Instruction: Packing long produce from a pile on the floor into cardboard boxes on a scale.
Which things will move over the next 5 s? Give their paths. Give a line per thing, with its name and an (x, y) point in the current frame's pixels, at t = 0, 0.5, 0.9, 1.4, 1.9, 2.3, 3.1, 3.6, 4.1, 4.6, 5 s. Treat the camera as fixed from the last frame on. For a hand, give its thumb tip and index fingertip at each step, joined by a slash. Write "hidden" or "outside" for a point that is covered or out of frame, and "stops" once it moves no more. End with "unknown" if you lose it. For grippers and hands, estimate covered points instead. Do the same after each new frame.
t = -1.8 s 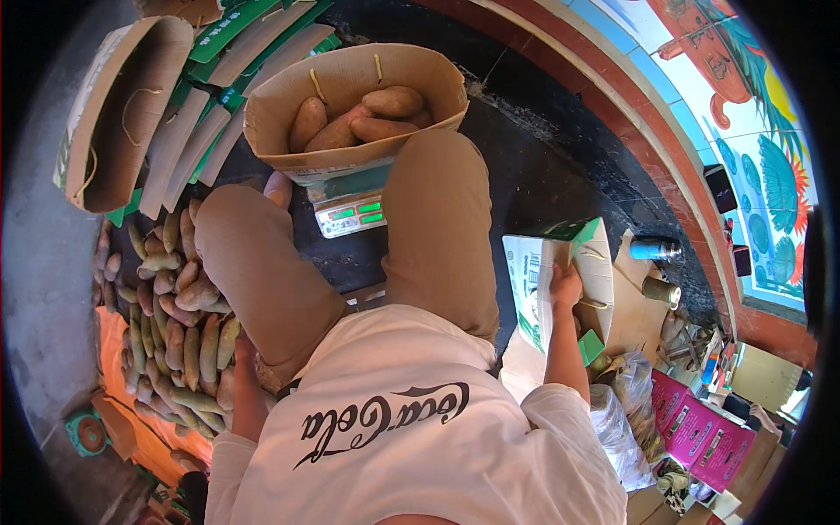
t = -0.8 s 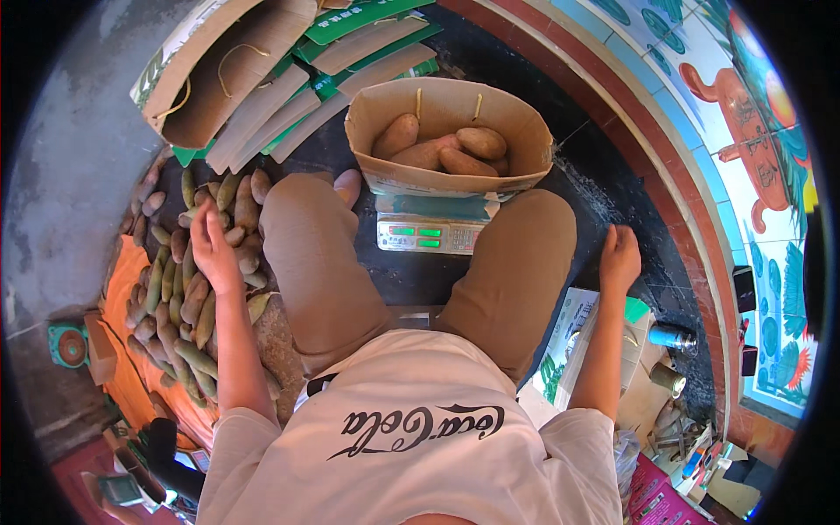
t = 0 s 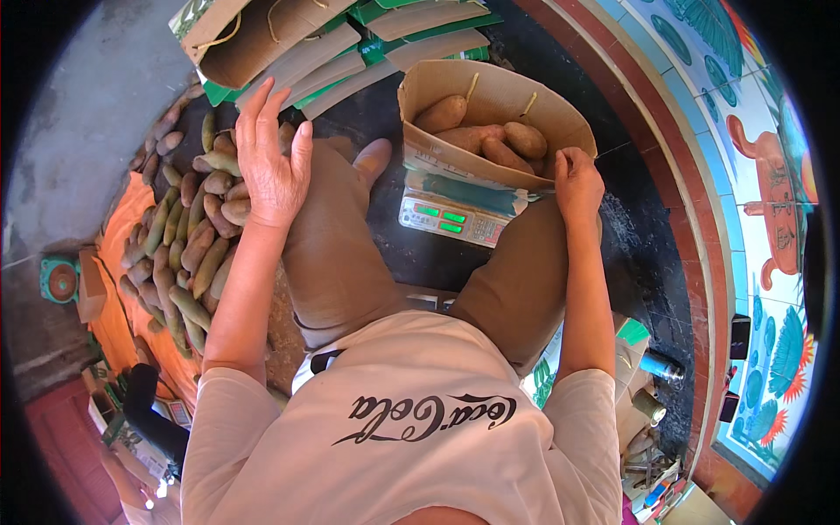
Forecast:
large brown sweet potato: (505, 155) (505, 155) (505, 155) (505, 155) (505, 155) (505, 155) hidden hidden hidden (513, 124) (440, 112)
left hand: (310, 120)/(290, 91) (316, 117)/(299, 92) (313, 115)/(298, 93) (315, 117)/(302, 95) (314, 122)/(300, 105) (321, 123)/(309, 106) (337, 135)/(323, 119) (339, 137)/(325, 123) (340, 133)/(329, 122) (369, 130)/(350, 105) (411, 158)/(423, 99)
right hand: (565, 155)/(568, 156) (559, 153)/(563, 154) (555, 151)/(559, 153) (549, 150)/(553, 151) (543, 144)/(546, 144) (534, 129)/(534, 129) (496, 162)/(498, 159) (491, 160)/(494, 156) (510, 153)/(512, 145) (551, 130)/(559, 111) (523, 124)/(523, 90)

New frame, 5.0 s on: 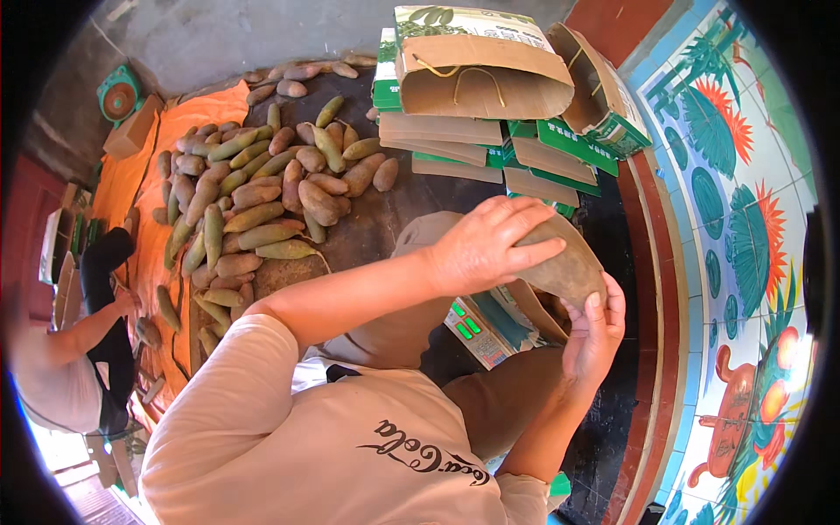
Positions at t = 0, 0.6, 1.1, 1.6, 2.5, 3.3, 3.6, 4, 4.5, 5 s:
green and white cardboard box with green flaps: (554, 486) (554, 486) (554, 486) (554, 486) (554, 486) (532, 498) (517, 495) (510, 491) (494, 506) outside
large brown sweet potato: (562, 260) (284, 171) (294, 182) hidden hidden hidden hidden hidden hidden hidden
left hand: (516, 272)/(560, 246) (281, 169)/(280, 179) (324, 159)/(324, 157) (475, 157)/(480, 149) (484, 247)/(500, 235) (516, 205)/(522, 196) (520, 202)/(523, 193) (518, 205)/(517, 196) (518, 215)/(521, 208) (517, 230)/(523, 221)
right hand: (597, 295)/(606, 273) (576, 336)/(573, 325) (580, 339)/(576, 331) (590, 332)/(587, 329) (547, 398)/(564, 392) (534, 488)/(528, 496) (521, 516)/outside (516, 514)/(512, 522) outside outside

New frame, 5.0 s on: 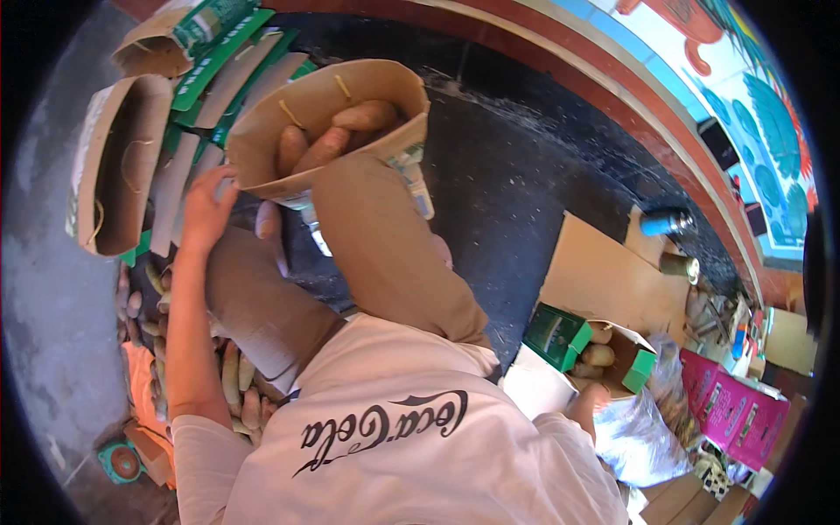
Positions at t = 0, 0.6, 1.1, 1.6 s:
green and white cardboard box with green flaps: (588, 354) (614, 345) stops
left hand: (231, 184)/(226, 171) (237, 178)/(220, 166) (246, 183)/(246, 198) (235, 186)/(233, 196)
right hand: (595, 390)/(594, 395) (474, 109)/(479, 112) (423, 124)/(429, 134) (435, 139)/(435, 143)

